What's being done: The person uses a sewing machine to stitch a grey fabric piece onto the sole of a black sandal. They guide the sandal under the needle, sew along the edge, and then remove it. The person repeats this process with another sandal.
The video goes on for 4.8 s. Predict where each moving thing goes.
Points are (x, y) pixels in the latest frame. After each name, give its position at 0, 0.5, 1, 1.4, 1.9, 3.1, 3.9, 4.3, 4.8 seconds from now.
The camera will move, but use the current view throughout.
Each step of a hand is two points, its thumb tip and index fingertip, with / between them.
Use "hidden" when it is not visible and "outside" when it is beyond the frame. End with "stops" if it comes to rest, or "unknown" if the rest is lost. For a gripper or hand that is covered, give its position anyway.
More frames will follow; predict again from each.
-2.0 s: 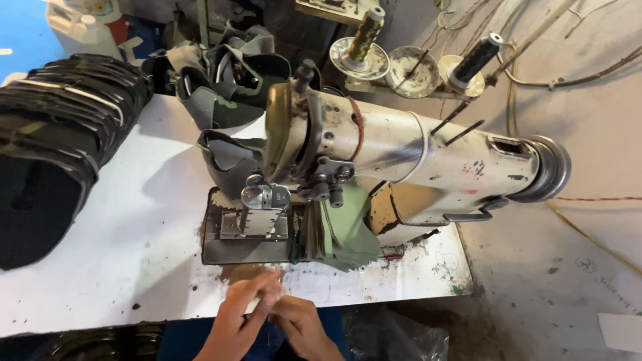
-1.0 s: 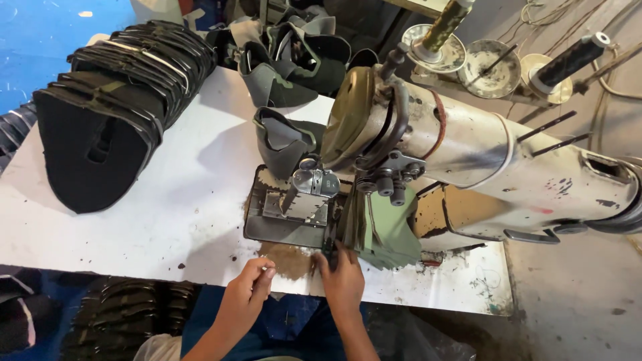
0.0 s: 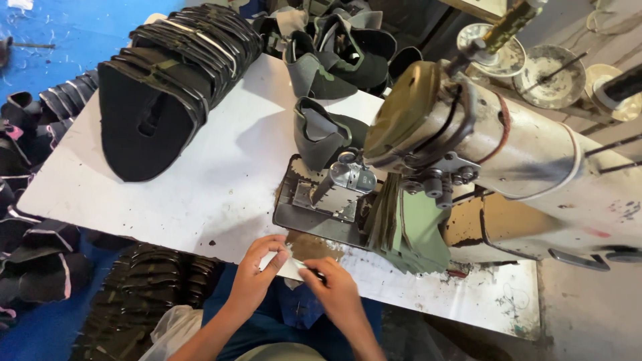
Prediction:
green thread snips: (310, 269) (325, 253) (339, 238) (343, 247) (347, 257) stops
left hand: (284, 254)/(284, 253) (306, 267)/(302, 268) (306, 223)/(301, 223) (291, 237)/(290, 234) (314, 177)/(309, 174) (345, 176)/(341, 169) (335, 178)/(330, 172) (335, 177)/(332, 169) (338, 178)/(334, 167)
right hand: (303, 273)/(306, 264) (316, 269)/(312, 247) (327, 252)/(330, 243) (321, 260)/(310, 248) (370, 189)/(374, 185) (370, 181)/(376, 175) (371, 184)/(380, 177) (366, 183)/(371, 176) (366, 182)/(370, 176)

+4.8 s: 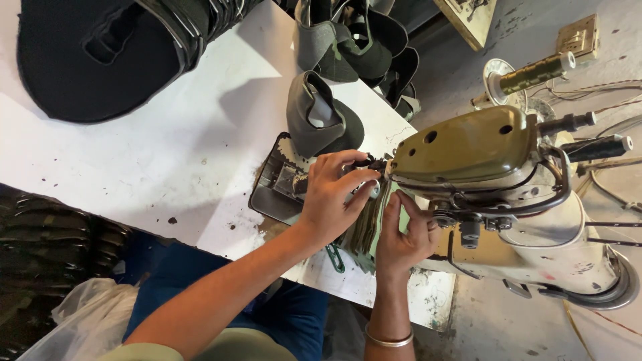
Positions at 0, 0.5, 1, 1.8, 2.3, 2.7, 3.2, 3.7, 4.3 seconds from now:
left hand: (371, 186)/(374, 175) (375, 185)/(376, 172) (374, 190)/(376, 173) (358, 185)/(356, 180) (362, 180)/(361, 172) (364, 182)/(364, 173) (366, 185)/(364, 176) (364, 182)/(365, 173) (365, 190)/(363, 186)
right hand: (393, 196)/(401, 192) (392, 195)/(401, 191) (392, 195)/(401, 190) (388, 194)/(397, 190) (383, 190)/(392, 185) (385, 190)/(393, 187) (381, 190)/(392, 188) (380, 189)/(388, 185) (373, 196)/(390, 189)

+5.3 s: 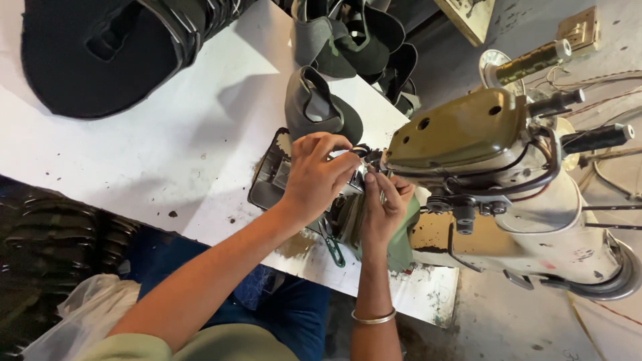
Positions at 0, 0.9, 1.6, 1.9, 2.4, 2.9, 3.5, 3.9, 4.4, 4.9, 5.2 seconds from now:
black and grey shoe upper: (319, 105) (319, 105) (319, 105) (319, 105) (319, 105) (319, 105) (319, 105) (319, 105) (319, 105) (310, 102) (269, 121)
left hand: (357, 169)/(356, 162) (356, 164)/(352, 159) (357, 166)/(352, 160) (357, 165)/(353, 160) (358, 171)/(360, 161) (346, 207)/(352, 201) (361, 177)/(356, 142) (360, 176)/(360, 140) (312, 150)/(289, 133) (315, 101)/(280, 90) (263, 122)/(253, 102)
right hand: (366, 179)/(373, 171) (366, 176)/(369, 171) (365, 177)/(369, 172) (366, 176)/(369, 172) (365, 177)/(369, 170) (352, 204)/(357, 193) (352, 220)/(347, 218) (357, 233)/(350, 230) (302, 234)/(303, 233) stops

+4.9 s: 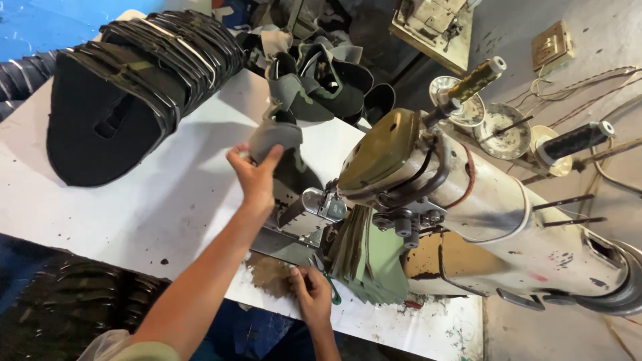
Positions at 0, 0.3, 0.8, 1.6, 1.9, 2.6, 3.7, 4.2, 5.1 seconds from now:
black and grey shoe upper: (279, 150) (229, 173) (243, 209) (290, 194) (211, 159) (274, 197) (302, 188) (307, 190) (289, 193)
black and grey shoe upper: (296, 92) (279, 108) (299, 138) stops
left hand: (278, 149)/(248, 145) (218, 174)/(207, 160) (250, 255)/(227, 251) (304, 205)/(295, 175) (230, 192)/(208, 160) (285, 230)/(276, 201) (320, 204)/(325, 178) (308, 225)/(327, 212) (303, 211)/(313, 204)
right hand: (295, 270)/(294, 277) (294, 273)/(293, 279) (284, 261)/(300, 235) (334, 222)/(344, 212) (266, 240)/(288, 204) (333, 229)/(352, 213) (338, 209)/(339, 220) (278, 249)/(281, 234) (257, 233)/(253, 235)

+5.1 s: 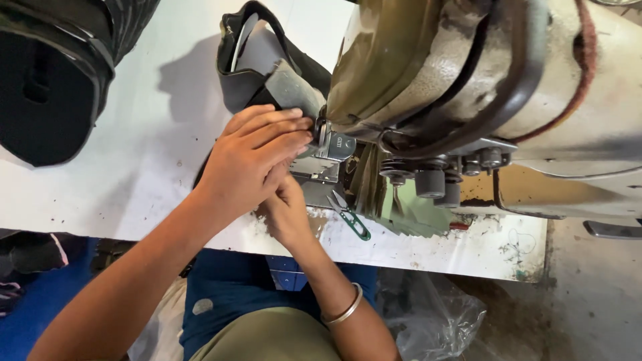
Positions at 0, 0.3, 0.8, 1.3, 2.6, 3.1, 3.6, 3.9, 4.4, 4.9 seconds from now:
black and grey shoe upper: (281, 125) (280, 134) (269, 152) (273, 149) (267, 146) (271, 45) (277, 57) stops
black and grey shoe upper: (263, 58) (263, 58) (263, 58) (263, 58) (263, 58) outside outside stops
left hand: (294, 152)/(304, 140) (302, 161)/(302, 150) (295, 177)/(301, 158) (308, 168)/(307, 153) (288, 177)/(315, 96) (289, 86)/(296, 46) (254, 184)/(234, 150) (295, 244)/(289, 219) (408, 236)/(404, 210) (405, 215)/(396, 200)
right hand: (258, 181)/(256, 183) (276, 196)/(268, 193) (295, 212)/(283, 205) (311, 212)/(308, 191) unknown

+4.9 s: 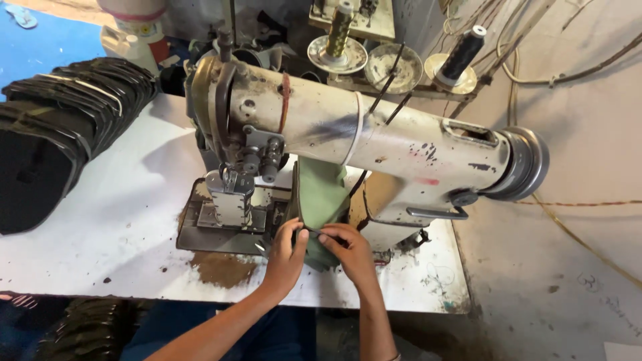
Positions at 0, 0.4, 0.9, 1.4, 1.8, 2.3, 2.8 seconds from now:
grey fabric piece with green backing: (323, 199) (359, 218) (317, 332) (241, 292) (226, 265) (216, 275) (219, 272)
left hand: (303, 233)/(300, 226) (309, 235)/(303, 218) (303, 295)/(305, 269) (185, 293)/(187, 284) (171, 302)/(175, 295) (174, 304)/(178, 297) (136, 170)/(134, 162)
right hand: (322, 240)/(322, 233) (368, 234)/(369, 228) (325, 317)/(326, 311) (257, 279)/(263, 275) (245, 260)/(255, 260) (250, 256)/(255, 255) (242, 259)/(248, 253)

